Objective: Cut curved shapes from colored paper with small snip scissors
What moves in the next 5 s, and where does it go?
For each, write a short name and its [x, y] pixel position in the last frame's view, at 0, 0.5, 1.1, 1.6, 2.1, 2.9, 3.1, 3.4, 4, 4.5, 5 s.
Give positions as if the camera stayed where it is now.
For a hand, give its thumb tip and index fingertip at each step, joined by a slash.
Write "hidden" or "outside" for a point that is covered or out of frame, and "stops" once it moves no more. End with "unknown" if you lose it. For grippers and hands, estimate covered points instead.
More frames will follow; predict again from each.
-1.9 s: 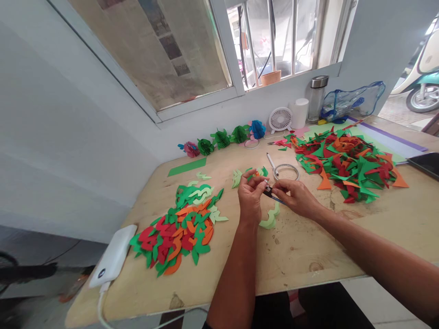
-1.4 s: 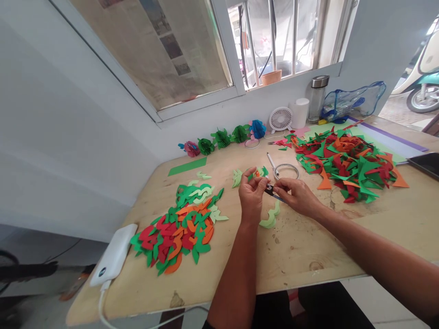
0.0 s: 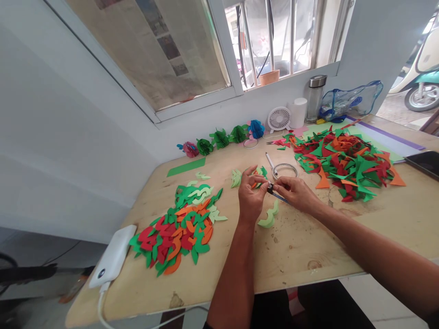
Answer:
small snip scissors: [277, 194] [285, 190] [293, 191] hidden hidden hidden hidden hidden hidden [294, 194] [294, 194]
light green curved paper cutout: [270, 217] [270, 217] [270, 217] [270, 217] [270, 219] [266, 205] [267, 205] [269, 193] [271, 187] [274, 187] [275, 182]
left hand: [270, 184]/[264, 177] [261, 179]/[247, 168] [255, 177]/[247, 171] [252, 178]/[246, 173] [256, 178]/[250, 174] [257, 179]/[252, 174] [258, 179]/[253, 174] [259, 178]/[254, 174] [244, 175]/[242, 165] [254, 176]/[255, 168] [259, 176]/[259, 169]
right hand: [274, 187]/[277, 194] [282, 180]/[283, 186] [292, 175]/[294, 179] [277, 196]/[279, 197] [279, 204]/[278, 201] [280, 202]/[281, 204] [281, 200]/[282, 202] [279, 192]/[281, 196] [285, 186]/[278, 188] [282, 183]/[282, 185] [279, 183]/[283, 187]

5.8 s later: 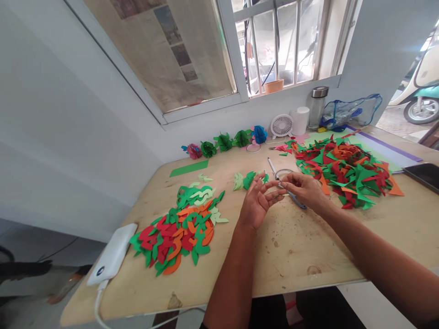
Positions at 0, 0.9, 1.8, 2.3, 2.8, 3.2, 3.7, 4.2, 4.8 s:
left hand: [262, 180]/[265, 175] [251, 178]/[260, 178] [282, 190]/[285, 191] [286, 192]/[290, 188] stops

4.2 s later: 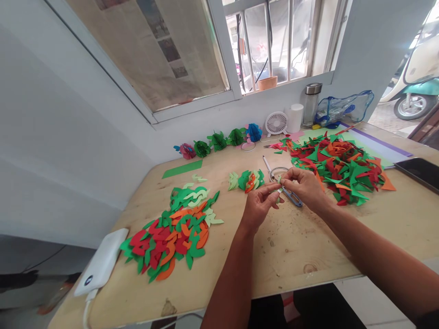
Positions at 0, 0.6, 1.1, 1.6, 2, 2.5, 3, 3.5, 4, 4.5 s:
light green curved paper cutout: [279, 186] [279, 185] [279, 185] [280, 185] [281, 185] [279, 186] [272, 193] [273, 202] stops
left hand: [281, 193]/[285, 187] [280, 193]/[284, 186] [281, 193]/[285, 186] [283, 195]/[287, 186] [283, 194]/[287, 187] [281, 193]/[284, 188] [271, 186]/[262, 175] stops
right hand: [282, 180]/[285, 185] [283, 178]/[286, 186] [283, 179]/[285, 185] [285, 181]/[287, 185] [286, 181]/[288, 184] [285, 181]/[288, 185] [280, 182]/[282, 187] [274, 187]/[277, 192] [275, 184]/[275, 189] [272, 189]/[275, 193]

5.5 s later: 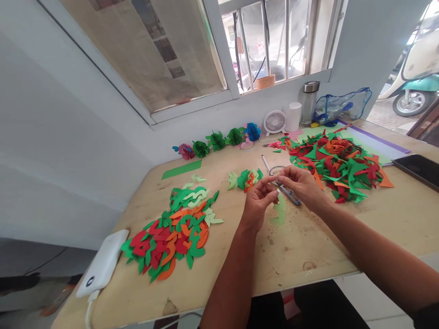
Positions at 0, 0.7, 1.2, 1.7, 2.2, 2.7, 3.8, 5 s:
light green curved paper cutout: [280, 207] [268, 199] [275, 190] [269, 188] [270, 185] [272, 184] [271, 183] [267, 185]
left hand: [280, 192]/[277, 180] [262, 182]/[254, 177] [269, 180]/[271, 190] [265, 181]/[266, 189] [267, 181]/[268, 188] [270, 183]/[270, 185] [270, 183]/[266, 180] [268, 182]/[257, 180]
right hand: [276, 177]/[281, 182] [267, 192]/[271, 195] [275, 179]/[279, 184] [273, 183]/[274, 188] [272, 184]/[273, 186] [273, 182]/[274, 186] [274, 183]/[276, 187] [272, 184]/[269, 189]

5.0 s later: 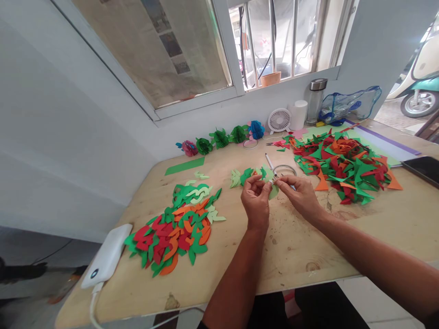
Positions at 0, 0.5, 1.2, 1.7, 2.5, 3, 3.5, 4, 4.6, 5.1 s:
light green curved paper cutout: [272, 184] [270, 184] [274, 182] [273, 181] [272, 181] [271, 181] [275, 184] [271, 186] [276, 175] [274, 173]
left hand: [273, 181]/[261, 178] [270, 181]/[262, 178] [275, 183]/[267, 178] [275, 183]/[265, 177] [276, 186]/[268, 178] [276, 184]/[269, 177] [276, 185]/[267, 176] [269, 181]/[260, 174] [273, 183]/[273, 187] [273, 184]/[272, 189]
right hand: [276, 183]/[273, 188] [276, 183]/[274, 183] [278, 183]/[278, 188] [279, 183]/[278, 184] [279, 184]/[274, 186] [279, 184]/[275, 186] [282, 182]/[279, 185] [274, 186]/[274, 190] [281, 177]/[280, 181] [280, 179]/[279, 183]

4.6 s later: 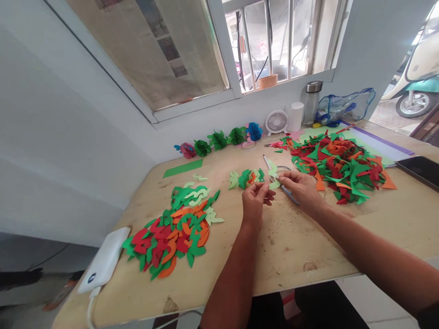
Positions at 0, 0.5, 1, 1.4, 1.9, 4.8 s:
right hand: [278, 178]/[277, 182] [277, 180]/[277, 184] [275, 184]/[272, 187] [272, 187]/[273, 191] [272, 187]/[272, 191] unknown

